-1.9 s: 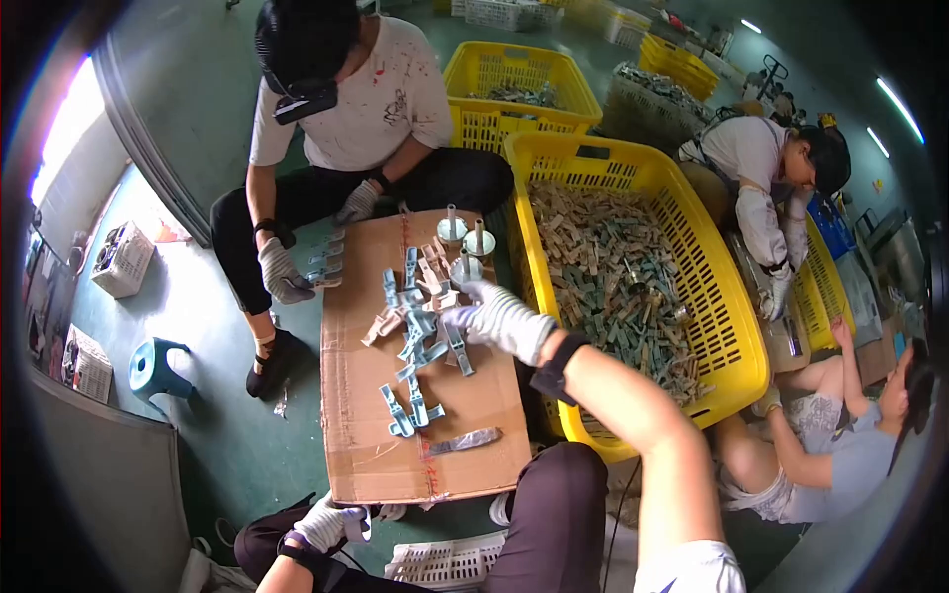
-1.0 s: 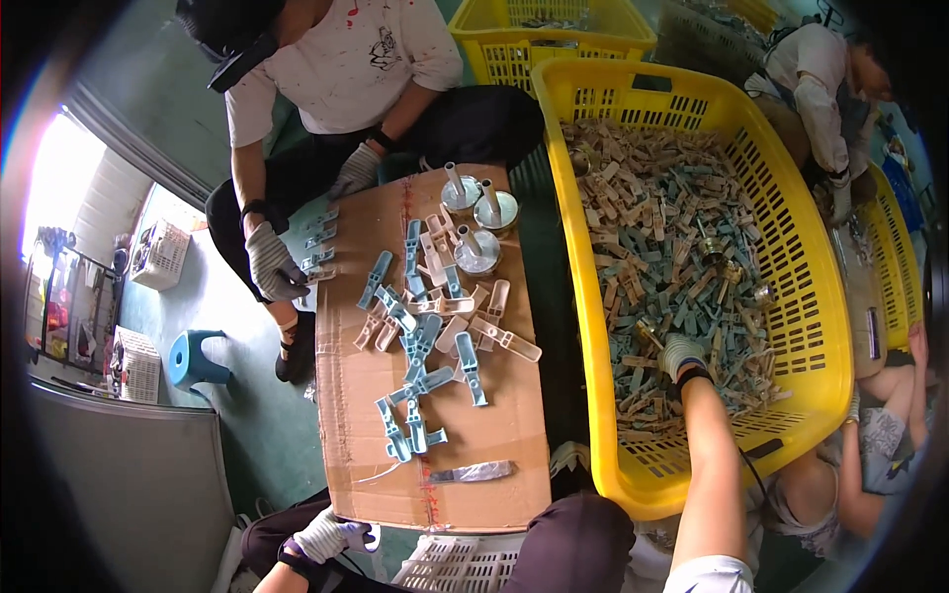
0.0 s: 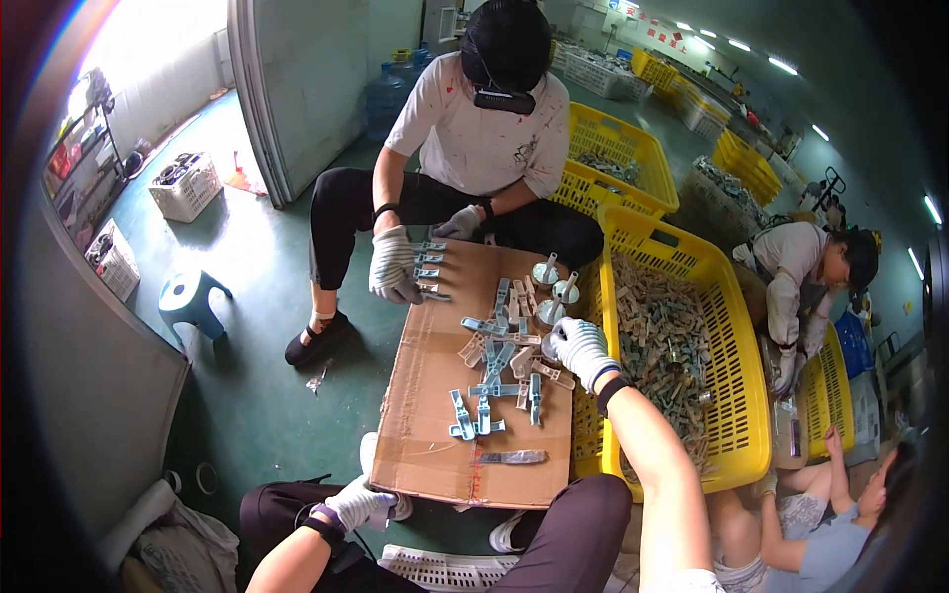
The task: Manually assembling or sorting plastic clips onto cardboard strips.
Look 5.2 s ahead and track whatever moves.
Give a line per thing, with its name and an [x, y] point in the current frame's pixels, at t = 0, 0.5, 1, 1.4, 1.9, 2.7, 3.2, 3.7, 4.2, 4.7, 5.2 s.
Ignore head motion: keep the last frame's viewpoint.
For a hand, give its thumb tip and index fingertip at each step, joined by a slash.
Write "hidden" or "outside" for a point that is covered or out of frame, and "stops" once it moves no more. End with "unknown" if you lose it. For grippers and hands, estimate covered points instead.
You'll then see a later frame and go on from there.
left hand: [399, 501]/[402, 481] [399, 499]/[404, 480] [401, 497]/[404, 482] [400, 485]/[400, 473] [390, 481]/[391, 460] [392, 476]/[397, 467] [391, 484]/[395, 473] [371, 495]/[386, 488] [383, 496]/[380, 492] [393, 499]/[390, 501] [385, 485]/[398, 481]
right hand: [556, 338]/[561, 333] [572, 336]/[582, 324] [526, 396]/[549, 373] [538, 434]/[553, 397] [382, 532]/[387, 514] [384, 532]/[385, 517] [370, 532]/[366, 531] [396, 489]/[387, 486] [384, 513]/[376, 521] [380, 521]/[379, 529] [444, 524]/[439, 524]

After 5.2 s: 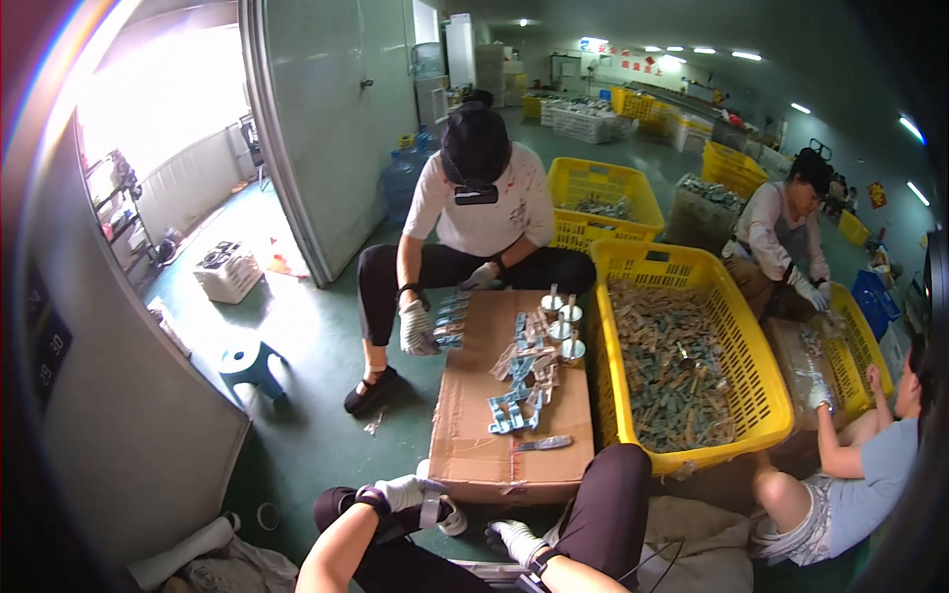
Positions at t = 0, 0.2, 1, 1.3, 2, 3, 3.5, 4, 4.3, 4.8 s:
right hand: [493, 526]/[489, 528] [482, 536]/[480, 540] stops

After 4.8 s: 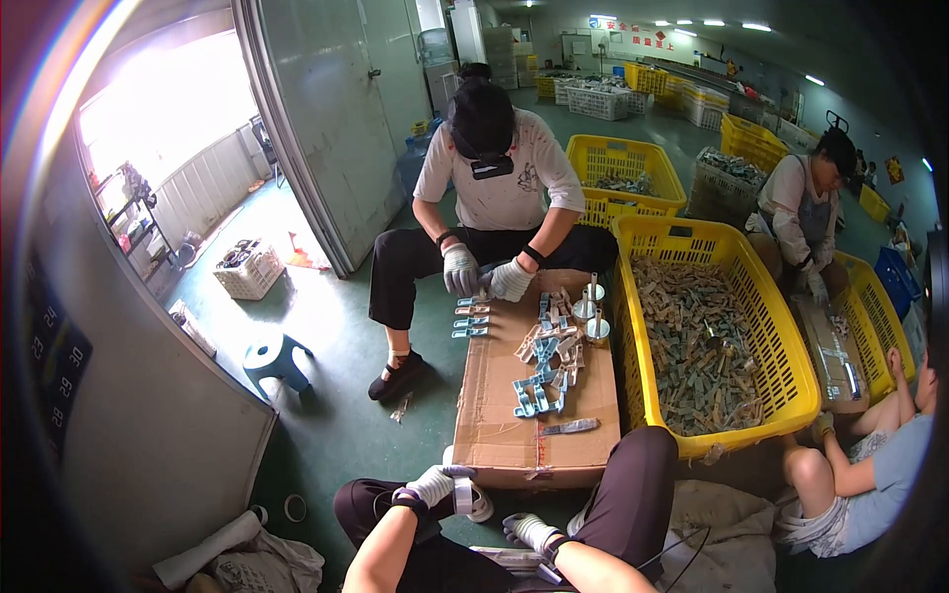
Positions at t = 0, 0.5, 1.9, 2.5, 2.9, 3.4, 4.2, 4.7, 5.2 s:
right hand: [504, 523]/[502, 527] [505, 523]/[503, 527] [505, 523]/[504, 527] [506, 521]/[503, 526] [514, 520]/[511, 525] [509, 518]/[509, 526] [515, 521]/[515, 524] [555, 437]/[558, 435] [577, 435]/[581, 426]

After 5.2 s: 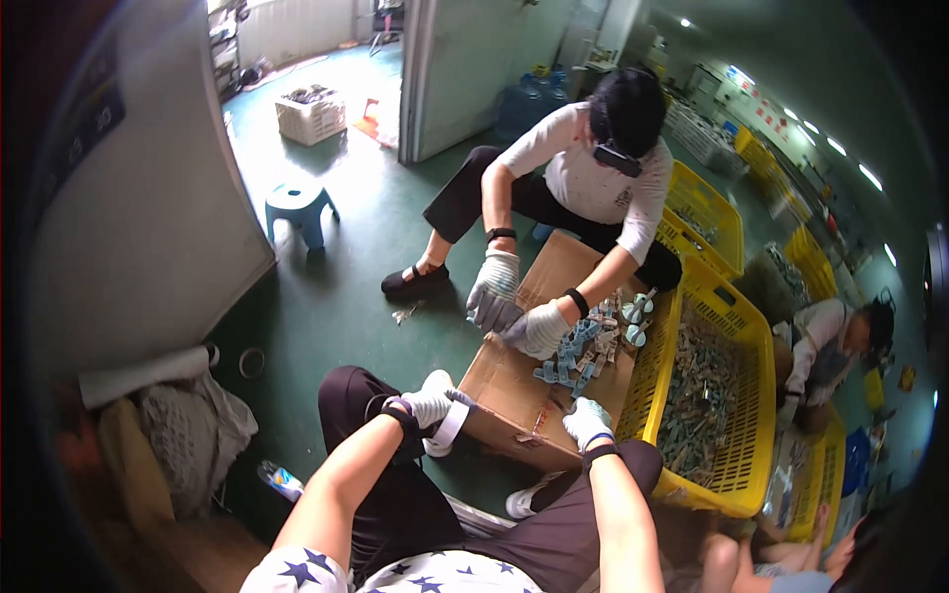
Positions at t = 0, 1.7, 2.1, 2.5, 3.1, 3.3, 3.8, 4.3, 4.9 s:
roll of tape: [446, 428] [447, 454] [449, 446] [469, 424] [511, 378] [542, 373] [534, 404] [624, 399] [716, 394]
flat metal knife: [565, 406] [455, 402] [464, 398] [510, 404] [577, 409] stops
left hand: [460, 411]/[459, 407] [475, 442]/[480, 445] [456, 428]/[469, 430] [475, 418]/[486, 407] [519, 347]/[524, 337] [552, 330]/[545, 301] [562, 275]/[542, 260] [555, 274]/[538, 269] [566, 275]/[545, 271]
right hand: [573, 418]/[579, 412] [492, 403]/[489, 397] [486, 409]/[484, 397] [542, 410]/[554, 390] [505, 398]/[495, 391] [530, 393]/[520, 386] [523, 442]/[518, 421] [658, 400]/[669, 387] [830, 478]/[876, 459]

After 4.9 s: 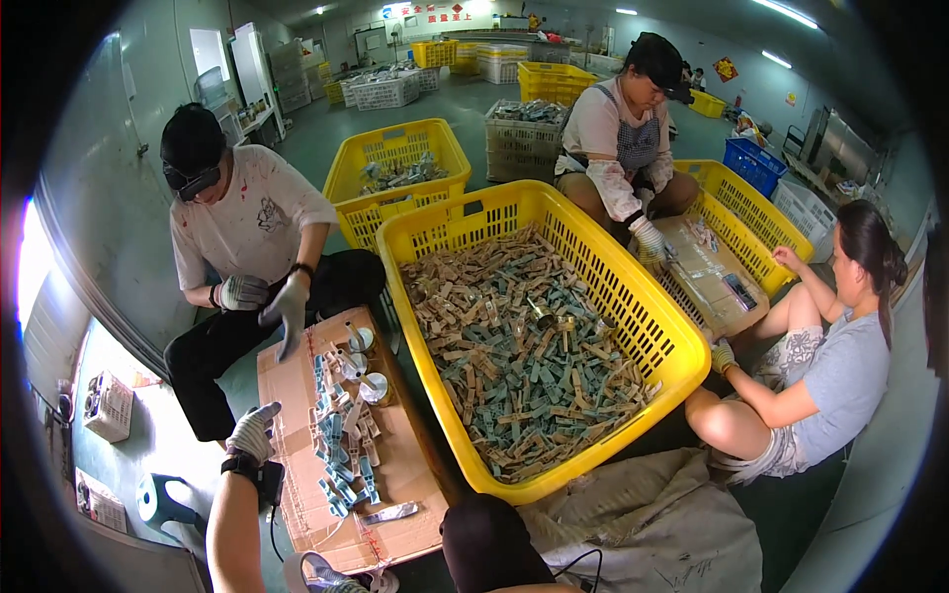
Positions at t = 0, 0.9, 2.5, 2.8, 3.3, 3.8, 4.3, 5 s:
roll of tape: [307, 575] outside outside [347, 590] [346, 588] outside stops
left hand: [275, 408]/[273, 411] [262, 504]/[254, 488] [344, 584]/[346, 574] [343, 577]/[347, 568] [340, 577]/[347, 572] stops
right hand: [762, 391]/[839, 256] outside outside [377, 587]/[375, 590] outside outside outside [414, 591]/outside

